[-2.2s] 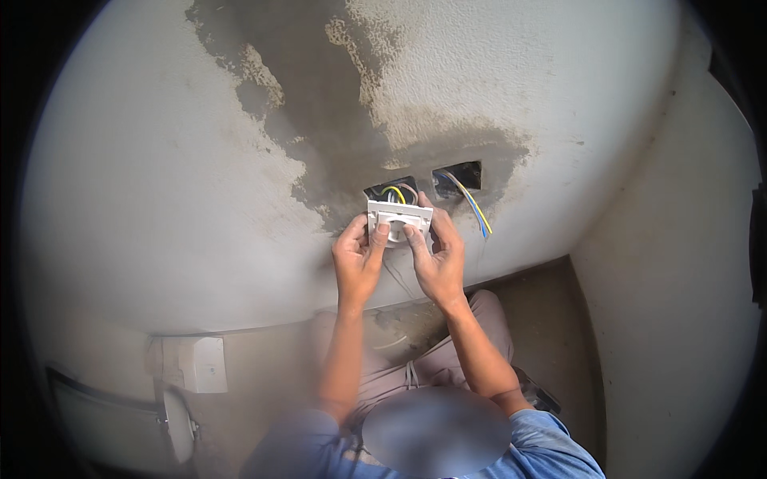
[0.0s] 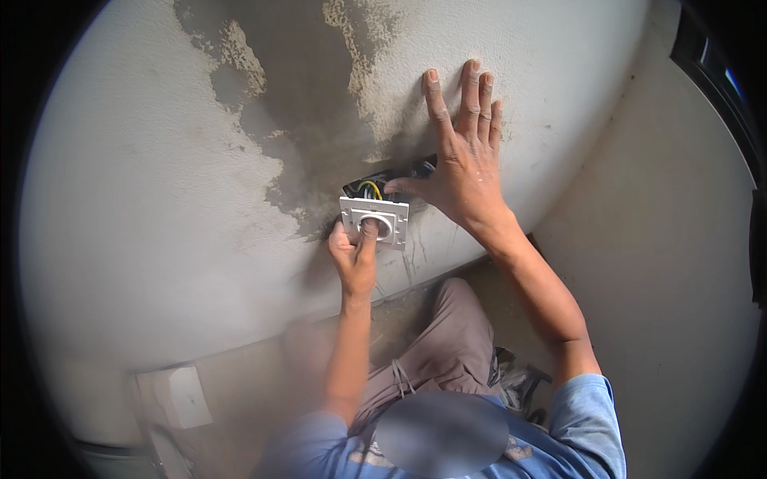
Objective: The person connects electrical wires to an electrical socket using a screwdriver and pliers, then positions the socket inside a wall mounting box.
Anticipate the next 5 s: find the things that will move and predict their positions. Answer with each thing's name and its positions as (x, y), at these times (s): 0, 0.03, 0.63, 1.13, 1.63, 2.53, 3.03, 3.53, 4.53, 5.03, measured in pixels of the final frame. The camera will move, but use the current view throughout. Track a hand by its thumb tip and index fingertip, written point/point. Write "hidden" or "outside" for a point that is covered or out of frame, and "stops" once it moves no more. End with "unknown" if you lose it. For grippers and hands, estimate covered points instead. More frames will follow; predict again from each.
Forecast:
left hand: (369, 219)/(369, 215) (369, 220)/(369, 216) (356, 219)/(354, 210) (365, 215)/(358, 207) (368, 212)/(362, 207) (351, 233)/(328, 216) (355, 201)/(338, 193) (354, 199)/(342, 198) (359, 232)/(339, 220) (374, 211)/(348, 210)
right hand: (398, 185)/(425, 73) (396, 185)/(425, 73) (418, 184)/(434, 114) (447, 197)/(383, 171) (444, 215)/(394, 178) (381, 232)/(385, 207) (405, 194)/(405, 189) (406, 193)/(405, 193) (392, 235)/(391, 222) (386, 231)/(389, 216)

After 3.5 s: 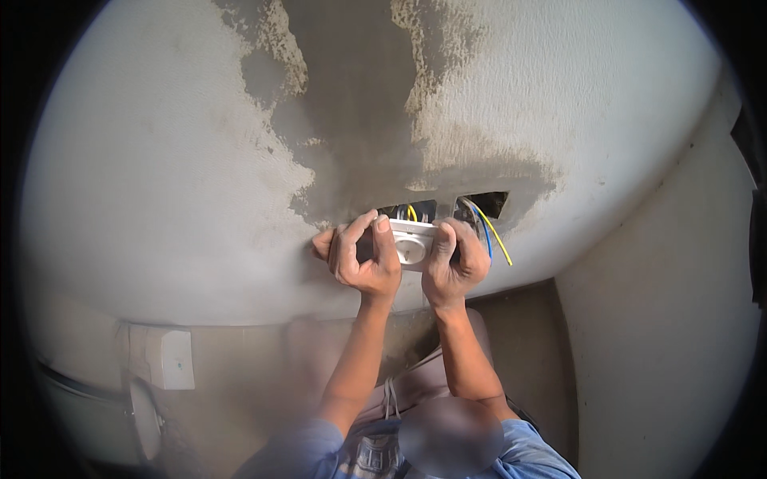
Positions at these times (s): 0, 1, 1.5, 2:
left hand: (384, 216)/(372, 212) (382, 251)/(364, 233) (403, 232)/(375, 225) (386, 224)/(371, 221)
right hand: (440, 221)/(438, 220) (416, 260)/(417, 246) (411, 256)/(417, 240) (419, 250)/(421, 233)

